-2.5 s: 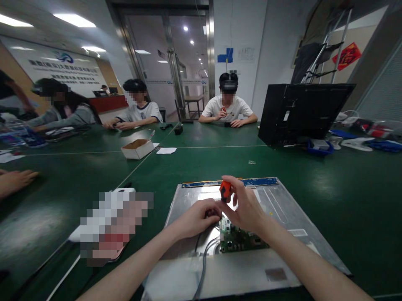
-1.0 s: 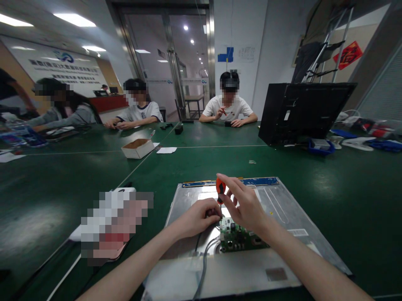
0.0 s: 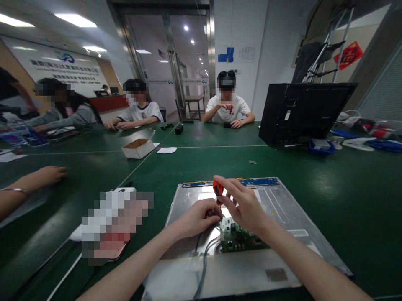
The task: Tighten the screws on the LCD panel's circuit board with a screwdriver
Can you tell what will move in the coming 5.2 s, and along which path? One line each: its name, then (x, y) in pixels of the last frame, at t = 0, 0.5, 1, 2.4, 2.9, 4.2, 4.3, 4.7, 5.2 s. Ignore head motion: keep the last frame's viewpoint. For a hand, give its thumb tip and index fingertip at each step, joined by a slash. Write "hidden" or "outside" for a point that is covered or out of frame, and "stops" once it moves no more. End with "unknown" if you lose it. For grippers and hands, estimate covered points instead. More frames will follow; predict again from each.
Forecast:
orange and black screwdriver: (218, 191) (228, 193) (220, 190) (229, 192) (224, 189) (229, 193) (228, 191) (225, 191) (223, 191)
right hand: (224, 196)/(213, 179) (220, 196)/(223, 182) (224, 197)/(218, 181) (223, 195)/(226, 182) (225, 195)/(223, 177) (224, 196)/(229, 183) (225, 195)/(226, 182) (224, 197)/(224, 180) (226, 194)/(220, 182)

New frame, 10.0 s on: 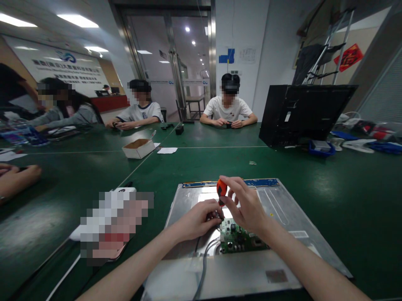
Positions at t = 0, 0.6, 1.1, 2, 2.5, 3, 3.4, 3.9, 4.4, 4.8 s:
orange and black screwdriver: (222, 191) (228, 193) (227, 194) (225, 193) (226, 194) (226, 193) (228, 192) (232, 190) stops
left hand: (219, 221)/(221, 223) (218, 219)/(221, 218) (218, 219)/(220, 219) (219, 220)/(220, 220) (219, 219)/(221, 220) (219, 220)/(221, 220) (219, 220)/(220, 220) (212, 204)/(213, 205) (213, 210)/(215, 210) (210, 209)/(211, 215)
right hand: (225, 197)/(220, 180) (225, 198)/(228, 181) (225, 199)/(226, 182) (228, 199)/(223, 178) (224, 199)/(222, 181) (224, 199)/(224, 179) (227, 197)/(227, 177) (230, 195)/(232, 174) stops

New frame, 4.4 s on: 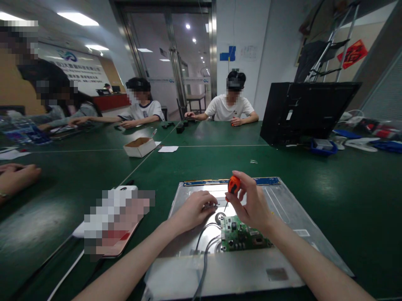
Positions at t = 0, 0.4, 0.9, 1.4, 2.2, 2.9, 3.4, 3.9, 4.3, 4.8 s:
orange and black screwdriver: (232, 188) (233, 187) (246, 194) (251, 208) (247, 211) (242, 216) (239, 227) stops
left hand: (214, 208)/(216, 208) (211, 207)/(212, 213) (215, 244)/(222, 249) (220, 251)/(227, 257) (222, 250)/(228, 255) (221, 252)/(228, 255) (222, 249)/(230, 252) stops
right hand: (230, 194)/(232, 173) (232, 192)/(232, 173) (242, 201)/(250, 174) (247, 216)/(255, 189) (243, 218)/(248, 191) (239, 226)/(242, 197) (239, 236)/(243, 209) (238, 234)/(241, 207) (235, 235)/(237, 210) (235, 234)/(235, 208)

